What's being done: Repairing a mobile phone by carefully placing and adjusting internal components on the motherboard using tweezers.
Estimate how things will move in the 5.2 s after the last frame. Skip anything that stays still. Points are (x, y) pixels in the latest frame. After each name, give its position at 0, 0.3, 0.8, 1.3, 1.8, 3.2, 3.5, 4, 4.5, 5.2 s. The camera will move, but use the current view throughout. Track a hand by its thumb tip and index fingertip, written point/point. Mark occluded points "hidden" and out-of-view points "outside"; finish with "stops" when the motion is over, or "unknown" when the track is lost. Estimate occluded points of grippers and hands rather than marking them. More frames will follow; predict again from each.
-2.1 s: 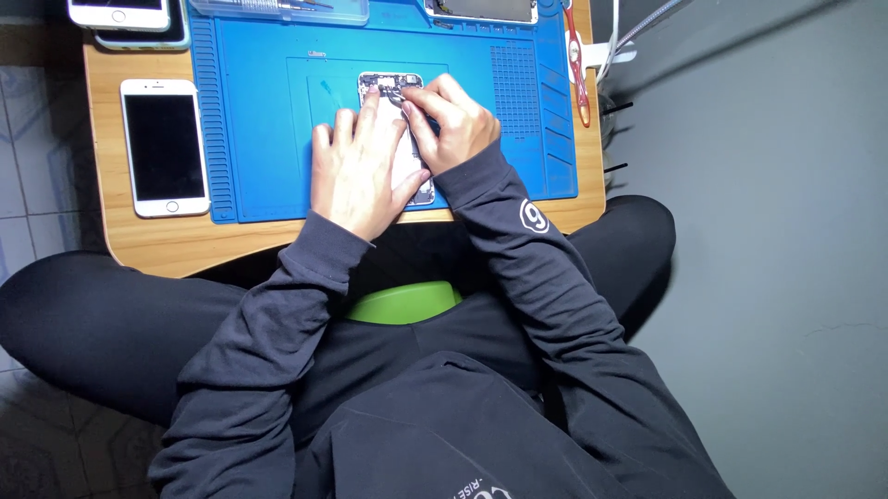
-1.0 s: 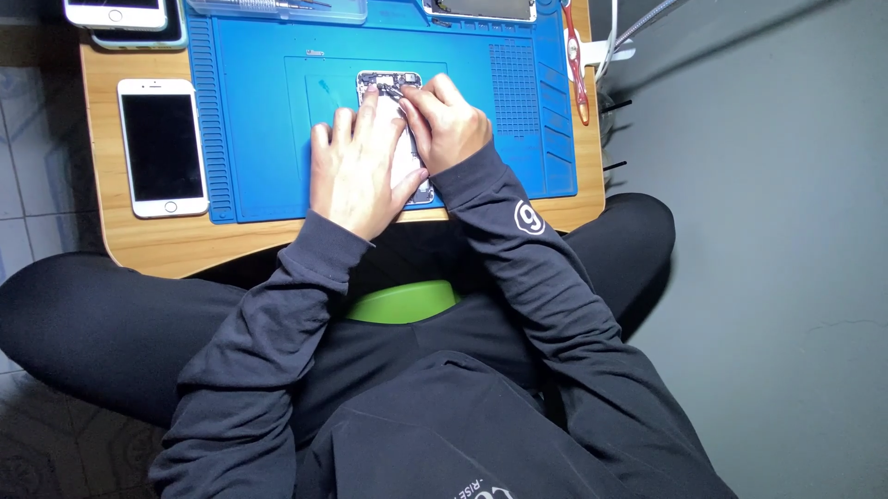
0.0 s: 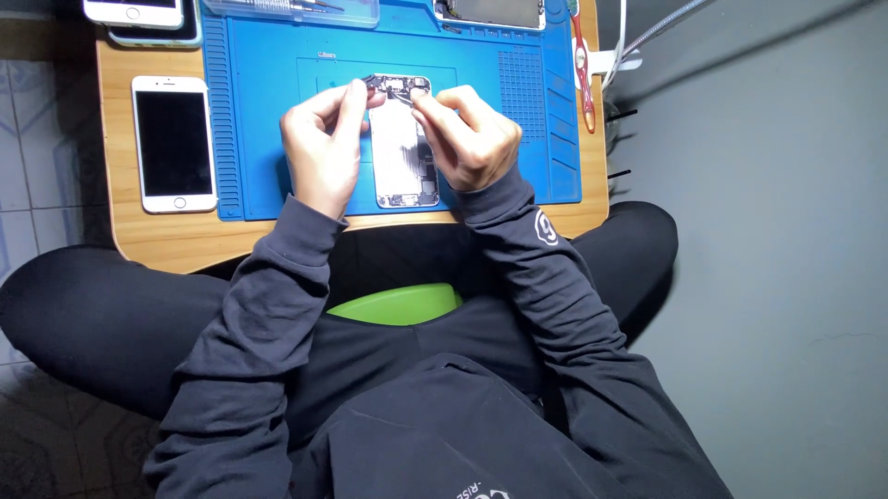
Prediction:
metal tweezers: (420, 108) (420, 115) (422, 112) (439, 113) (435, 82) (328, 27) (360, 34) (356, 54) (348, 52) (343, 49)
small black phone component: (375, 91) (377, 99) (376, 94) (400, 114) (397, 72) (307, 35) stops
left hand: (360, 89)/(373, 86) (364, 94)/(374, 100) (361, 91)/(367, 96) (391, 114)/(398, 120) (321, 64)/(319, 67) (303, 76)/(283, 66) (307, 85)/(283, 71) (314, 97)/(286, 75) (313, 100)/(288, 79) (316, 102)/(290, 84)
right hand: (419, 106)/(418, 91) (417, 110)/(415, 98) (421, 107)/(423, 94) (411, 124)/(408, 108) (412, 77)/(408, 68) (335, 38)/(323, 14) (355, 38)/(355, 24) (352, 47)/(354, 39) (350, 54)/(346, 42) (347, 48)/(347, 41)

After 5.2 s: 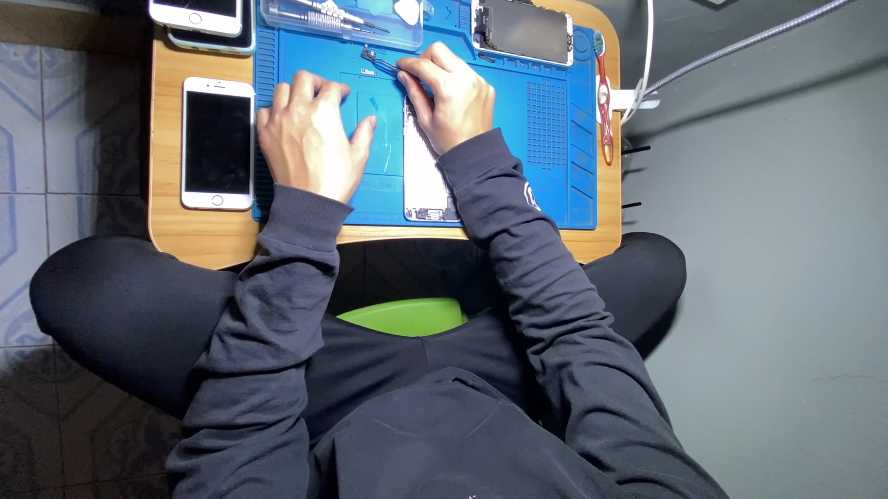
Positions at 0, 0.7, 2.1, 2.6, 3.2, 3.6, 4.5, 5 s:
metal tweezers: (400, 71) (396, 97) (421, 92) (393, 73) (423, 49) (410, 65) (405, 56) (397, 61)
small black phone component: (368, 54) (359, 88) (382, 82) (375, 68) (366, 49) stops
left hand: (363, 117)/(341, 98) (353, 84)/(347, 71) (378, 102)/(352, 47) (348, 111)/(318, 48) (359, 110)/(322, 53) (366, 127)/(338, 87) (374, 136)/(344, 102) (374, 136)/(342, 103)
right hand: (404, 70)/(404, 63) (396, 99)/(391, 88) (397, 101)/(391, 89) (398, 65)/(392, 51) (422, 63)/(420, 35) (413, 65)/(415, 61) (408, 61)/(407, 50) (402, 63)/(397, 50)

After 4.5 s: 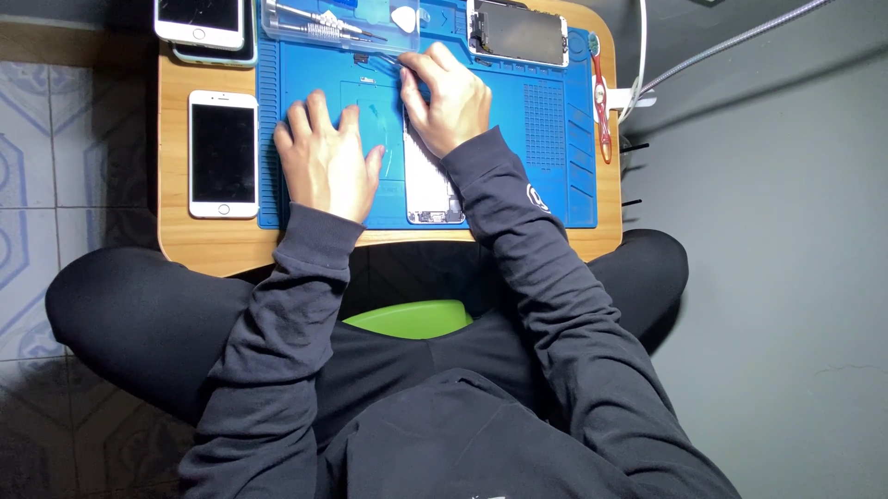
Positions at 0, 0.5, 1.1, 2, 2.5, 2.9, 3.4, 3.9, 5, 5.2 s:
metal tweezers: (402, 65) (394, 70) (400, 68) (416, 58) (405, 68) (393, 79) (391, 79) (411, 61) (447, 70) (447, 73)
right hand: (406, 70)/(404, 59) (399, 72)/(395, 60) (403, 71)/(400, 59) (418, 68)/(416, 40) (406, 78)/(398, 62) (399, 90)/(389, 73) (396, 86)/(389, 71) (415, 75)/(398, 67) (427, 79)/(428, 71) (425, 79)/(427, 74)

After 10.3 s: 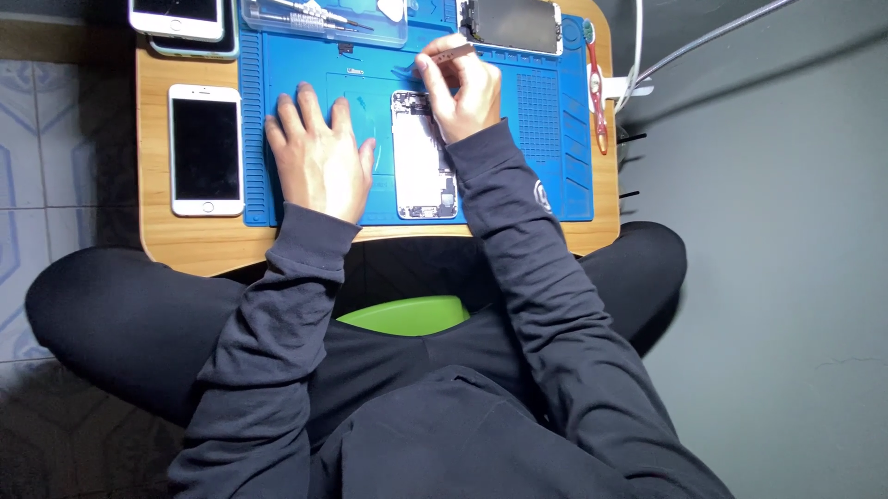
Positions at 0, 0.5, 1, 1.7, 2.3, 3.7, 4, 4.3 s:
metal tweezers: (445, 57) (391, 33) (389, 38) (394, 38) (401, 34) (558, 87) stops
left hand: (367, 138)/(331, 103) (367, 141)/(333, 102) (369, 141)/(333, 102) (369, 140)/(334, 101) (371, 141)/(335, 100) (399, 145)/(383, 101) stops
right hand: (420, 60)/(422, 56) (377, 38)/(379, 36) (375, 47)/(375, 39) (378, 46)/(378, 39) (380, 42)/(383, 33) (545, 103)/(563, 64) (547, 104)/(551, 76) (547, 104)/(550, 79)

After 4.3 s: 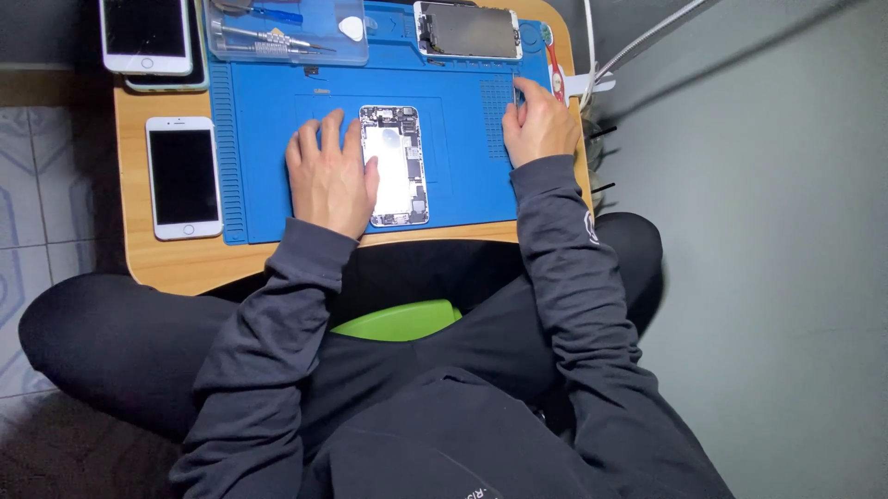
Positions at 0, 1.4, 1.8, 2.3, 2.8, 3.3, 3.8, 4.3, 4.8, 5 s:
left hand: (371, 161)/(353, 121) (372, 157)/(362, 116) (375, 157)/(364, 116) (372, 155)/(360, 118) (382, 137)/(367, 101) (387, 142)/(371, 108) (388, 148)/(370, 114) (363, 151)/(372, 118) (377, 154)/(366, 113) (380, 153)/(363, 112)
right hand: (518, 109)/(518, 85) (486, 96)/(496, 111) (501, 83)/(509, 123) (488, 96)/(487, 121) (475, 109)/(483, 128) (473, 115)/(485, 132) (423, 158)/(431, 145) (429, 174)/(430, 165) (384, 46)/(387, 44) (324, 19)/(330, 9)

